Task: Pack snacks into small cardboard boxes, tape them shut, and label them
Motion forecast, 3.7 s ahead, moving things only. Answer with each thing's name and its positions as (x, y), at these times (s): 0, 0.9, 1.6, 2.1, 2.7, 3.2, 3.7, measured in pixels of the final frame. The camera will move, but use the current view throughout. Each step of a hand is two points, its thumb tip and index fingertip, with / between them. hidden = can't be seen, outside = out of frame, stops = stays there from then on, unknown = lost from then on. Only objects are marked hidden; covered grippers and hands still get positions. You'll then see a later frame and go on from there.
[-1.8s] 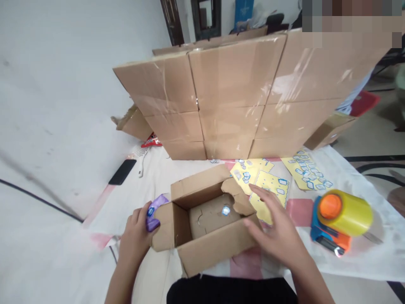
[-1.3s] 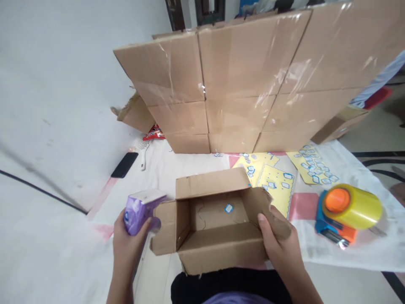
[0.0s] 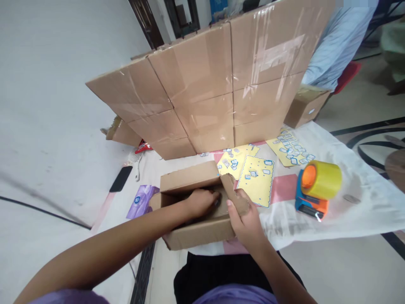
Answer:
small cardboard box: (197, 209) (196, 208) (209, 226) (213, 216) (197, 201) (198, 204) (189, 207)
purple snack packet: (142, 202) (142, 202) (142, 202) (142, 202) (143, 197) (133, 192) (198, 195)
left hand: (216, 203)/(216, 201) (214, 207)/(216, 208) (257, 161)/(253, 159) (257, 147)/(253, 147) (151, 203)/(143, 189) (140, 205)/(131, 181) (194, 204)/(208, 187)
right hand: (230, 200)/(228, 198) (230, 198)/(228, 190) (235, 211)/(230, 205) (235, 209)/(228, 195) (224, 190)/(228, 176) (225, 193)/(228, 178) (221, 190)/(227, 173)

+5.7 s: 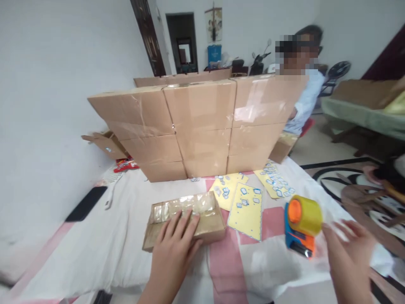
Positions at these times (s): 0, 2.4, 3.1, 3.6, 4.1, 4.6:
blue and orange tape dispenser with yellow roll: (302, 224) (263, 231) (271, 240) (282, 226) (288, 218) (260, 218)
strip of clear tape: hidden hidden (266, 295) (212, 265) (204, 256) (202, 266)
left hand: (195, 236)/(197, 218) (261, 283)/(266, 286) outside (215, 272)/(224, 277) (199, 258)/(201, 245) (202, 270)/(183, 238)
right hand: (322, 223)/(343, 220) (257, 240)/(267, 223) (269, 238)/(278, 220) unknown

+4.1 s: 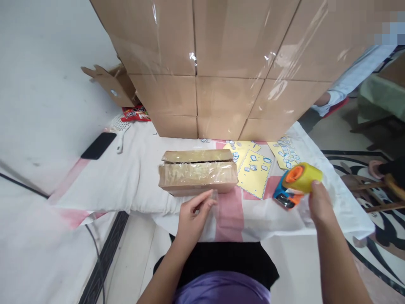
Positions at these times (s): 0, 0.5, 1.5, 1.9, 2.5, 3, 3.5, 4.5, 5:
small cardboard box: (198, 171) (198, 171) (199, 169) (200, 169) (199, 173) (200, 174) (192, 180) (197, 176) (194, 174)
strip of clear tape: (214, 199) (215, 204) (207, 174) (203, 158) (201, 160) (213, 147) (218, 142) (193, 163) hidden
left hand: (211, 199)/(212, 192) (212, 208)/(198, 182) (192, 184)/(188, 167) (192, 184)/(186, 165) (192, 191)/(189, 181) (177, 186)/(156, 170) (158, 198)/(150, 184) (171, 185)/(179, 172) (199, 193)/(203, 184)
right hand: (313, 177)/(305, 178) (221, 201)/(218, 199) (239, 149)/(250, 158) (200, 158)/(209, 165) (201, 156)/(205, 162) (220, 142)/(218, 151) (222, 138)/(224, 147) (194, 164)/(199, 168) (252, 136)/(254, 134)

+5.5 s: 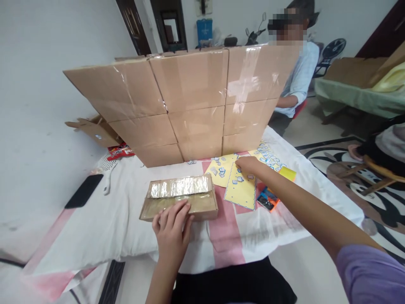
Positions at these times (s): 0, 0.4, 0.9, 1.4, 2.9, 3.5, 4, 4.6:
small blue and white label sticker: (235, 177) (234, 189) (245, 236) (236, 247) (249, 277) outside outside outside
left hand: (188, 213)/(189, 205) (210, 218)/(213, 207) (240, 238)/(245, 246) (228, 246)/(231, 263) unknown

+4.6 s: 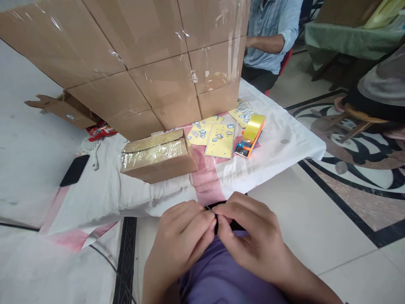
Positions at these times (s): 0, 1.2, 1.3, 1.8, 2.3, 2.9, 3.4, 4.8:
small blue and white label sticker: (212, 211) (216, 214) (217, 214) (217, 214) (219, 210) (197, 198) (189, 179) (199, 152)
small translucent sticker backing: hidden hidden hidden (223, 210) (225, 203) (216, 131) (211, 138) hidden
left hand: (210, 219)/(213, 228) (214, 217)/(213, 228) (214, 217)/(213, 228) (215, 217)/(213, 230) (214, 214)/(211, 225) (194, 198)/(191, 210) (186, 181)/(184, 191) (167, 174)/(168, 171)
right hand: (221, 219)/(213, 221) (224, 216)/(220, 219) (224, 215)/(222, 219) (227, 209)/(228, 215) (231, 198)/(232, 205) (221, 129)/(220, 129) (216, 142)/(215, 147) (199, 153)/(195, 139)

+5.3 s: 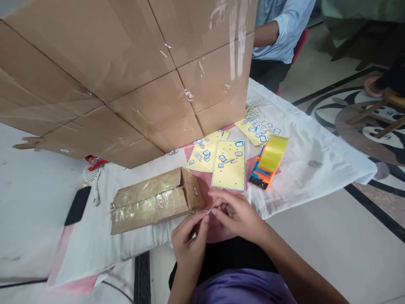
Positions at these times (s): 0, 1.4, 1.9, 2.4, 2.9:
small blue and white label sticker: (209, 212) (197, 193) (196, 193) hidden hidden
left hand: (206, 218)/(209, 215) (150, 221)/(143, 205) (149, 221)/(144, 205) (151, 221)/(148, 207) (151, 222)/(149, 208)
right hand: (212, 214)/(205, 200) (200, 190)/(196, 191) (198, 191)/(195, 183) (200, 206)/(194, 186) (202, 222)/(198, 193)

